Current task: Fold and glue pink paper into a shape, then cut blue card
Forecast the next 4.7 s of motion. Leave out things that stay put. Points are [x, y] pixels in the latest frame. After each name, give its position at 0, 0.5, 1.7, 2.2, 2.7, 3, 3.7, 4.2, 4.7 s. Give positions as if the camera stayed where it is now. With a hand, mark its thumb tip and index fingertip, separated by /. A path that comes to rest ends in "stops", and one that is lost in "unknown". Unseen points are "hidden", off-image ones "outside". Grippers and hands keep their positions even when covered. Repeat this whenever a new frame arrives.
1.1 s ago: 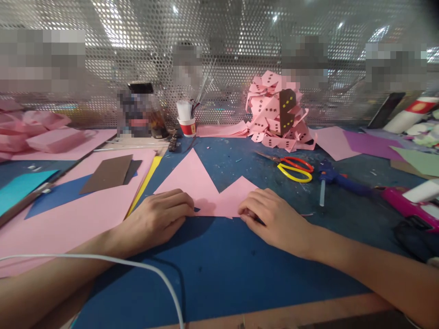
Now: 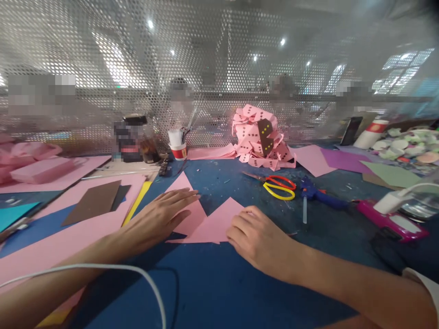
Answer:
pink paper triangle with folded edge: [224, 223] [224, 223] [223, 223] [224, 223] [225, 223] [226, 228] [217, 236] [220, 237] [221, 236]
left hand: [189, 212]/[201, 197] [193, 219]/[201, 194] [203, 242]/[206, 246] [204, 243]/[203, 247] [207, 243]/[205, 246] [203, 245]/[206, 246] [193, 264]/[195, 270] [195, 257]/[196, 262] [195, 256]/[191, 258]
right hand: [237, 237]/[235, 242] [237, 239]/[235, 243] [235, 237]/[233, 240] [235, 239]/[235, 242] [237, 237]/[237, 241] [233, 251]/[236, 252] [229, 255]/[232, 256] [240, 255]/[241, 256] [239, 248]/[247, 249]

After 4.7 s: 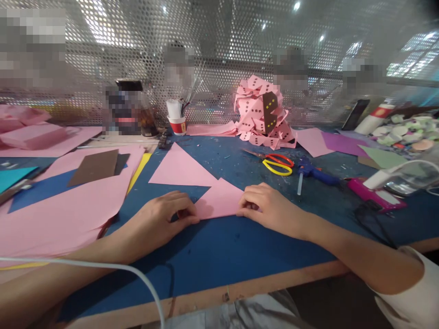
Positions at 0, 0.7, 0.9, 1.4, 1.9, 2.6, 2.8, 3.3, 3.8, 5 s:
left hand: [197, 216]/[192, 218] [194, 217]/[185, 219] [192, 217]/[181, 219] [186, 217]/[177, 220] [185, 218]/[176, 220] [185, 217]/[168, 218] [182, 216]/[169, 219] [182, 216]/[170, 216] [179, 213]/[186, 222] [187, 222]/[210, 220]
right hand: [237, 212]/[244, 213] [241, 208]/[253, 211] [242, 208]/[254, 210] [246, 207]/[257, 209] [247, 208]/[260, 209] [247, 208]/[264, 207] [248, 208]/[263, 207] [248, 208]/[263, 207] [247, 207]/[265, 206] [256, 209]/[270, 205]

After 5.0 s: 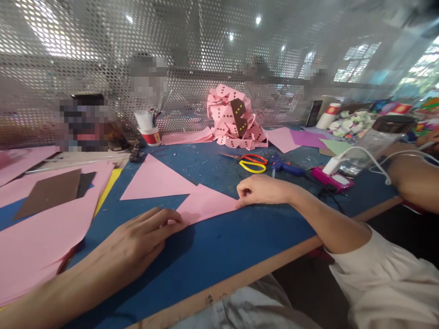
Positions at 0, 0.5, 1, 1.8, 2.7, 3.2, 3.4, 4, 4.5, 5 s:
left hand: [165, 234]/[191, 227] [164, 233]/[189, 226] [184, 244]/[197, 224] [189, 245]/[202, 221] stops
right hand: [234, 209]/[248, 203] [242, 205]/[254, 199] [241, 207]/[254, 200] [214, 217]/[211, 218] [212, 215]/[213, 215] [221, 212]/[221, 212] [225, 211]/[224, 211] [237, 208]/[237, 207] [247, 204]/[247, 203] [255, 200]/[255, 200]

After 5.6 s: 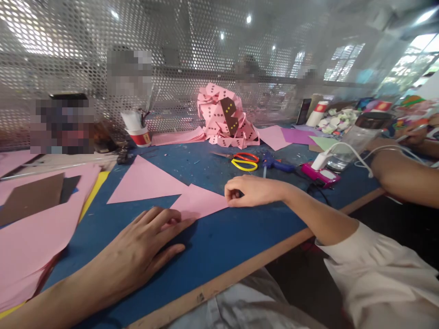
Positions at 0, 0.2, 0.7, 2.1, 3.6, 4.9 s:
left hand: [181, 245]/[196, 218] [182, 246]/[195, 219] [182, 244]/[196, 219] [180, 245]/[194, 220] [173, 228]/[184, 228] unknown
right hand: [233, 203]/[233, 204] [234, 204]/[233, 204] [225, 206]/[227, 204] [233, 204]/[227, 205] [215, 214]/[216, 211] [216, 214]/[216, 211]

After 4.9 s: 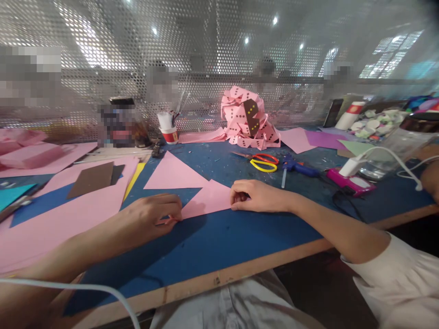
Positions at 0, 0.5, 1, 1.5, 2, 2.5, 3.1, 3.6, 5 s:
right hand: [234, 208]/[233, 206] [234, 209]/[233, 207] [233, 208]/[234, 206] [233, 208]/[234, 206] [233, 207]/[234, 206] [232, 203]/[236, 203] [234, 203]/[237, 201] [243, 201]/[241, 200] [252, 198]/[244, 200]

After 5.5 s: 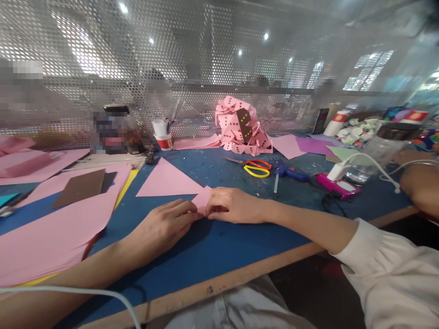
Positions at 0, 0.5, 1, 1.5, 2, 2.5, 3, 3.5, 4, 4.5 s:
left hand: [192, 219]/[201, 220] [193, 219]/[204, 218] [190, 221]/[199, 222] [184, 219]/[198, 218] [180, 223]/[198, 217] [182, 218]/[197, 219] [180, 214]/[195, 217] [180, 220]/[194, 221] [170, 227]/[187, 226] [170, 220]/[179, 225]
right hand: [210, 217]/[208, 218] [210, 213]/[209, 216] [222, 210]/[220, 214] [225, 209]/[224, 211] [225, 209]/[223, 211] [225, 210]/[223, 211] [230, 207]/[230, 209] [236, 207]/[236, 208] [243, 205]/[243, 206] [245, 206]/[244, 207]

